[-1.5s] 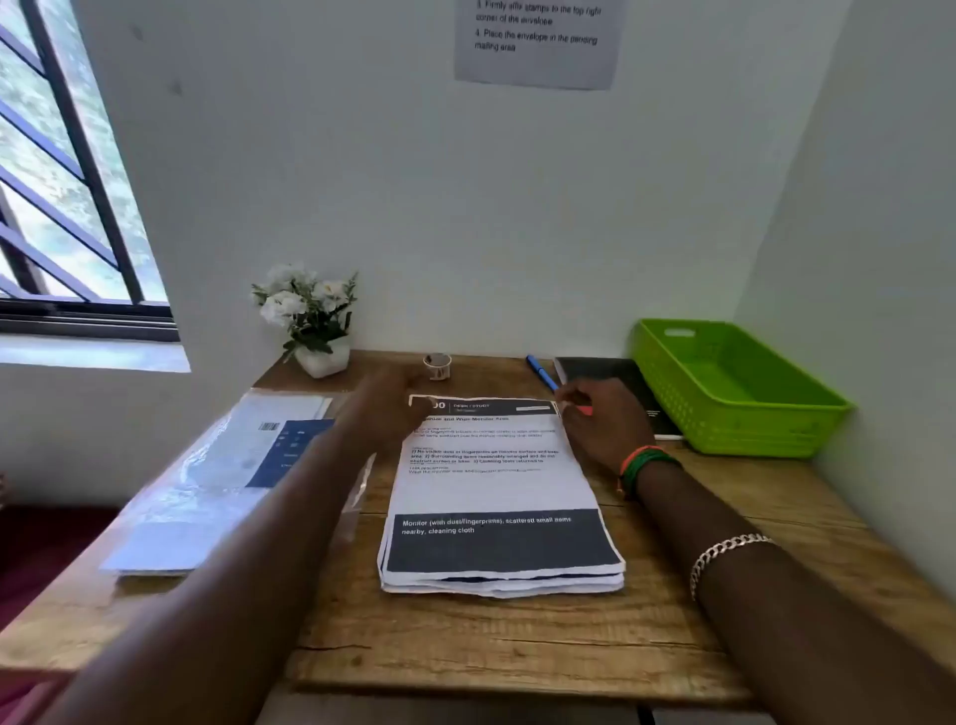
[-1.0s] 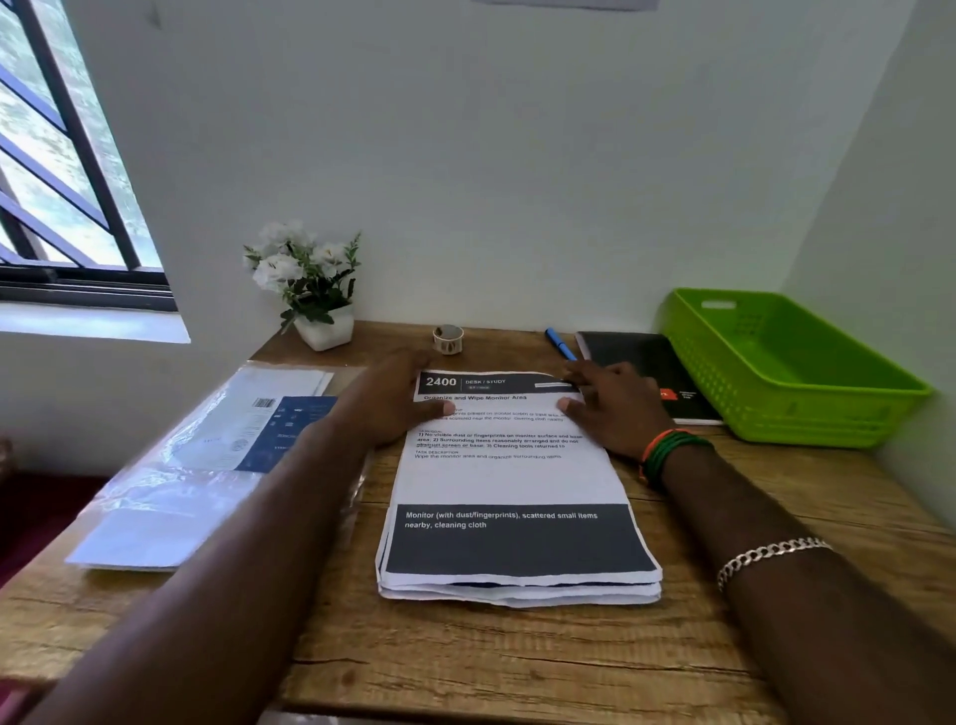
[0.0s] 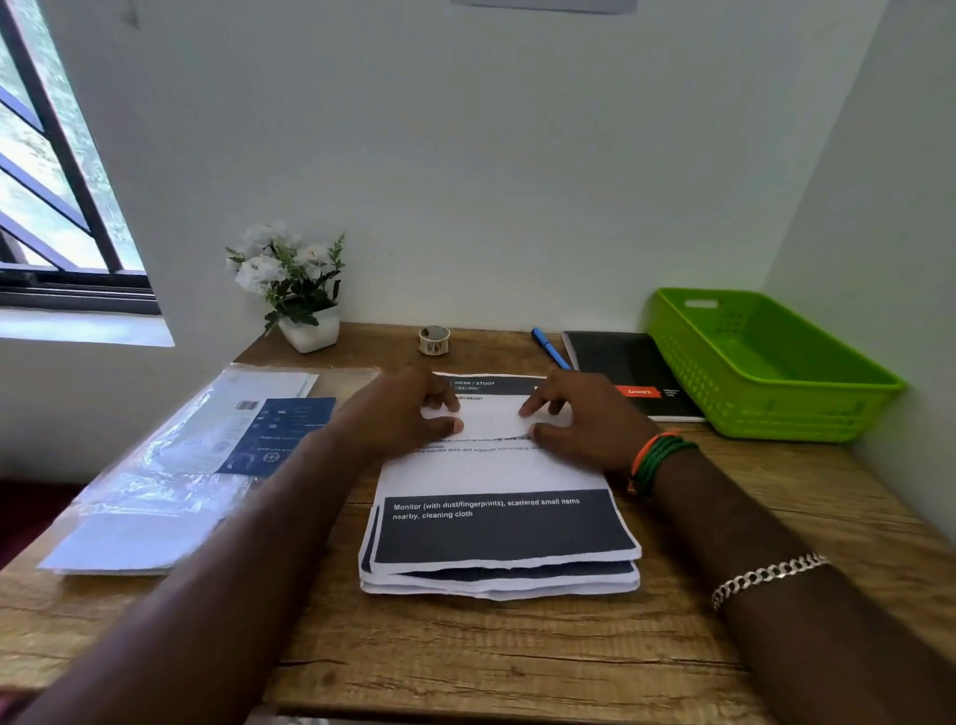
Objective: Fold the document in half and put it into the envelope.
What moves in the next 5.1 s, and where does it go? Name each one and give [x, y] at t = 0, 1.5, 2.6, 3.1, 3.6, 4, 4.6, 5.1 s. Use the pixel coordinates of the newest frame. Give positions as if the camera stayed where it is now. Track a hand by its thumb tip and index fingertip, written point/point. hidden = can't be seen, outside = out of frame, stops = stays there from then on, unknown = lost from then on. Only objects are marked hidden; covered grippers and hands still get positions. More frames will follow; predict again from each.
printed document sheet: [500, 481] [505, 477] [505, 471] [511, 469] [489, 435] [495, 455] [496, 444] [489, 444]
left hand: [461, 422]/[459, 405] [487, 416]/[469, 392] [419, 380]/[408, 390] [445, 384]/[448, 381] [447, 369]/[444, 367] [470, 429]/[460, 416] [504, 437]/[491, 401] [429, 399]/[422, 409]
right hand: [530, 431]/[521, 414] [552, 392]/[554, 382] [540, 384]/[540, 382] [550, 380]/[551, 380] [554, 385]/[557, 374] [558, 423]/[552, 414] [516, 427]/[511, 409] [520, 420]/[518, 412]

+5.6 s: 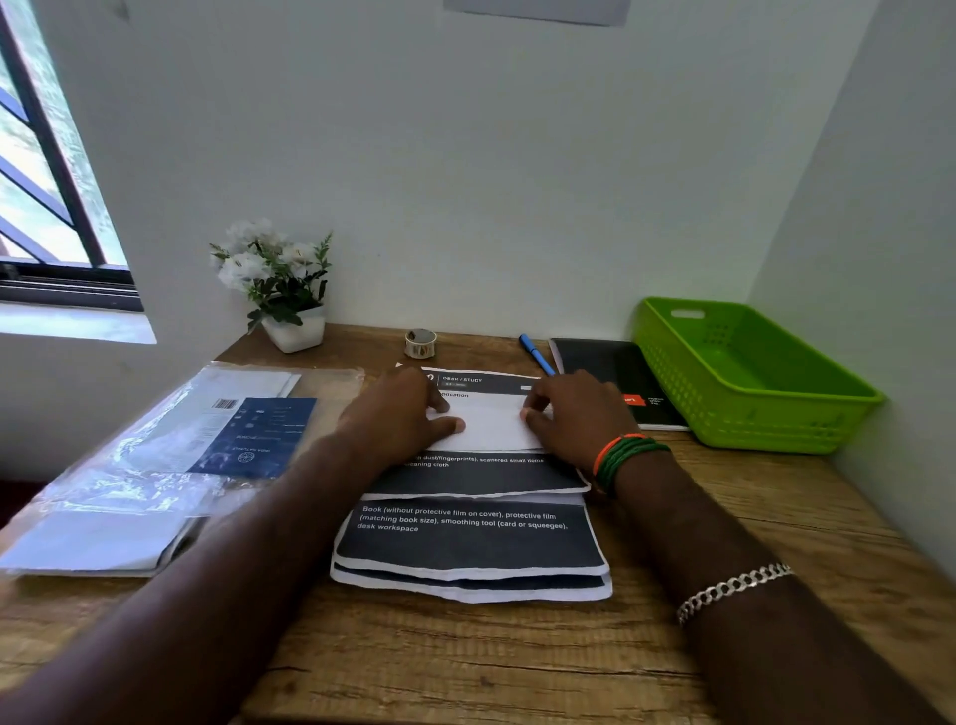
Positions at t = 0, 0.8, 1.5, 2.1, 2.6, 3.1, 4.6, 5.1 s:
printed document sheet: [478, 445] [480, 445] [476, 440] [483, 430] [480, 428] [479, 417] stops
left hand: [461, 422]/[445, 406] [468, 427]/[447, 407] [480, 379]/[482, 380] [421, 373]/[422, 376] [424, 380]/[427, 380] [440, 375]/[425, 368] [444, 408]/[444, 406] [459, 412]/[447, 402]
right hand: [523, 403]/[530, 404] [509, 407]/[516, 404] [503, 394]/[504, 384] [530, 393]/[534, 384] [564, 389]/[565, 388] [534, 390]/[539, 379] [500, 421]/[493, 405] [494, 414]/[494, 408]

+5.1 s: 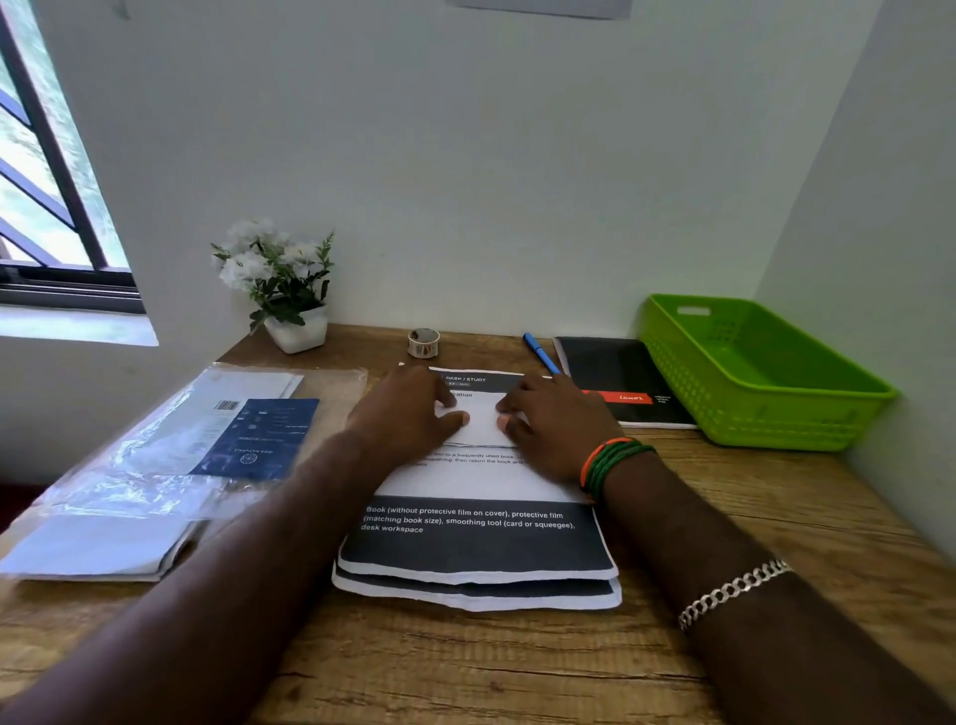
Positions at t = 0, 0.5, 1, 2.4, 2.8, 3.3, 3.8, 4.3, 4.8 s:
printed document sheet: [481, 420] [492, 421] [493, 416] [490, 427] [446, 438] [430, 465] stops
white envelope: [157, 466] [157, 466] [157, 466] [157, 466] [157, 466] [157, 466] [157, 466] [157, 466] [133, 479]
left hand: [464, 411]/[452, 401] [475, 424]/[448, 403] [485, 380]/[479, 370] [435, 400]/[432, 389] [333, 441]/[327, 432] [120, 583]/[145, 498] [112, 578]/[133, 492] [87, 577]/[126, 494] [96, 557]/[90, 513]
right hand: [499, 413]/[499, 407] [528, 405]/[541, 400] [518, 385]/[524, 383] [554, 406]/[548, 403] [511, 419]/[502, 419] [135, 575]/[133, 546] [122, 560]/[139, 548] [145, 540]/[153, 542] [105, 545]/[131, 537]

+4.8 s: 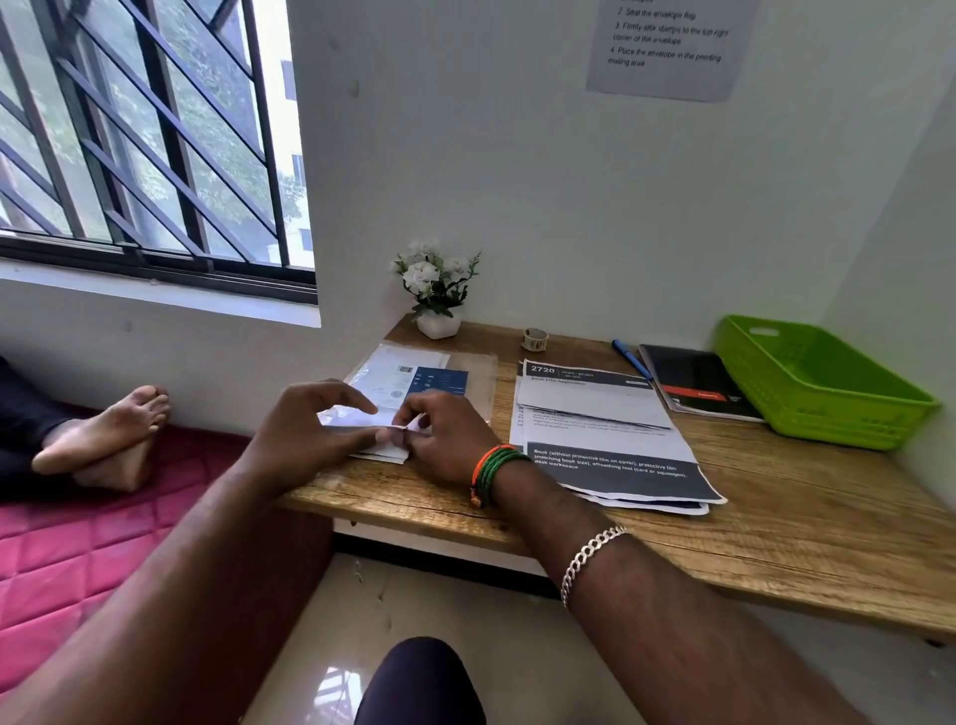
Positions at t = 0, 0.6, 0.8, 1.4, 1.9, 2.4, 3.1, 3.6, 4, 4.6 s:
white envelope: [367, 407] [371, 404] [379, 399] [367, 408] [455, 289] [571, 353] [513, 374] [516, 375] [521, 377] [529, 383]
left hand: [390, 436]/[375, 414] [389, 478]/[321, 366] [380, 461]/[295, 393] [369, 457]/[383, 438] [383, 416]/[389, 415] [581, 385]/[565, 289] [590, 403]/[602, 311] [592, 412]/[605, 324] [612, 422]/[604, 330] [620, 415]/[600, 338]
right hand: [382, 434]/[395, 432] [399, 413]/[401, 414] [410, 413]/[415, 414] [390, 429]/[394, 430] [561, 250]/[564, 246] [629, 346]/[640, 334] [633, 361]/[627, 358] [618, 363]/[615, 357] [617, 363]/[619, 357] [618, 377]/[614, 366]

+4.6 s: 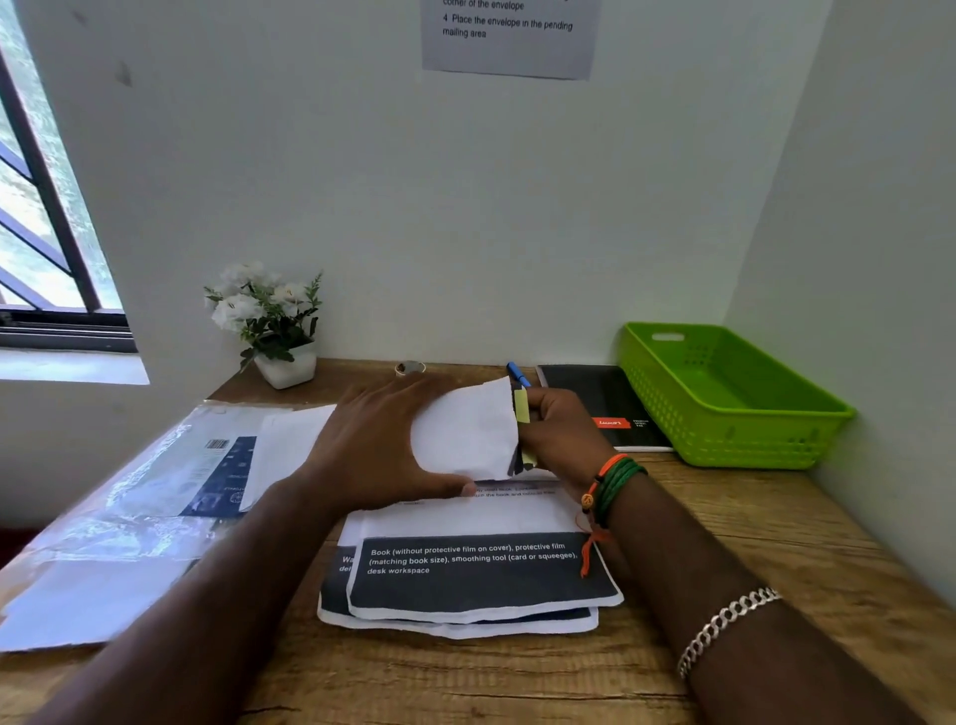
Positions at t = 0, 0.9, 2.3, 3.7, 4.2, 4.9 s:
printed document sheet: [530, 474] [502, 456] [553, 372] [511, 421] stops
white envelope: [385, 441] [336, 433] [323, 421] [329, 453] [337, 449] [356, 433]
left hand: [481, 487]/[458, 376] [428, 458]/[417, 369] [422, 433]/[395, 352] [459, 472]/[444, 378] [452, 491]/[448, 371] [459, 467]/[458, 364]
right hand: [491, 423]/[486, 409] [531, 465]/[536, 432] [627, 361]/[628, 359] [563, 387]/[558, 384] [547, 389]/[544, 389] [522, 398]/[523, 389]

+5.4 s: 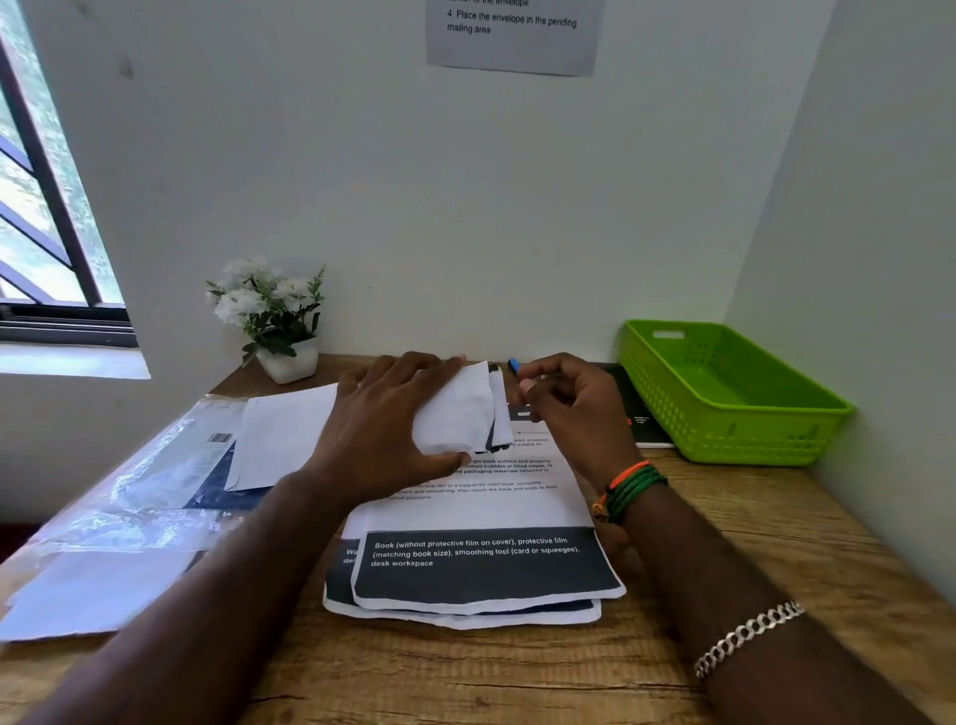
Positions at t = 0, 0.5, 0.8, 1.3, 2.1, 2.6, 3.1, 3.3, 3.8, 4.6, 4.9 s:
white envelope: [361, 423] [366, 422] [367, 423] [370, 422] [391, 400] [558, 329] [463, 367] [463, 360] [463, 355] [460, 395] [440, 450]
left hand: [468, 455]/[456, 355] [472, 455]/[458, 354] [472, 453]/[460, 356] [482, 458]/[473, 359] [499, 432]/[479, 364] [480, 368]/[467, 350] [447, 348]/[449, 357] [442, 346]/[452, 344] [441, 347]/[437, 353] [350, 362]/[359, 373] [333, 429]/[316, 440]
right hand: [526, 387]/[521, 381] [526, 367]/[519, 385] [505, 384]/[510, 387] [497, 414]/[504, 401] [500, 392]/[503, 384] [624, 303]/[645, 316] [469, 406]/[467, 376] [469, 408]/[465, 375] [471, 401]/[454, 370] [559, 398]/[569, 387] [532, 434]/[544, 420]

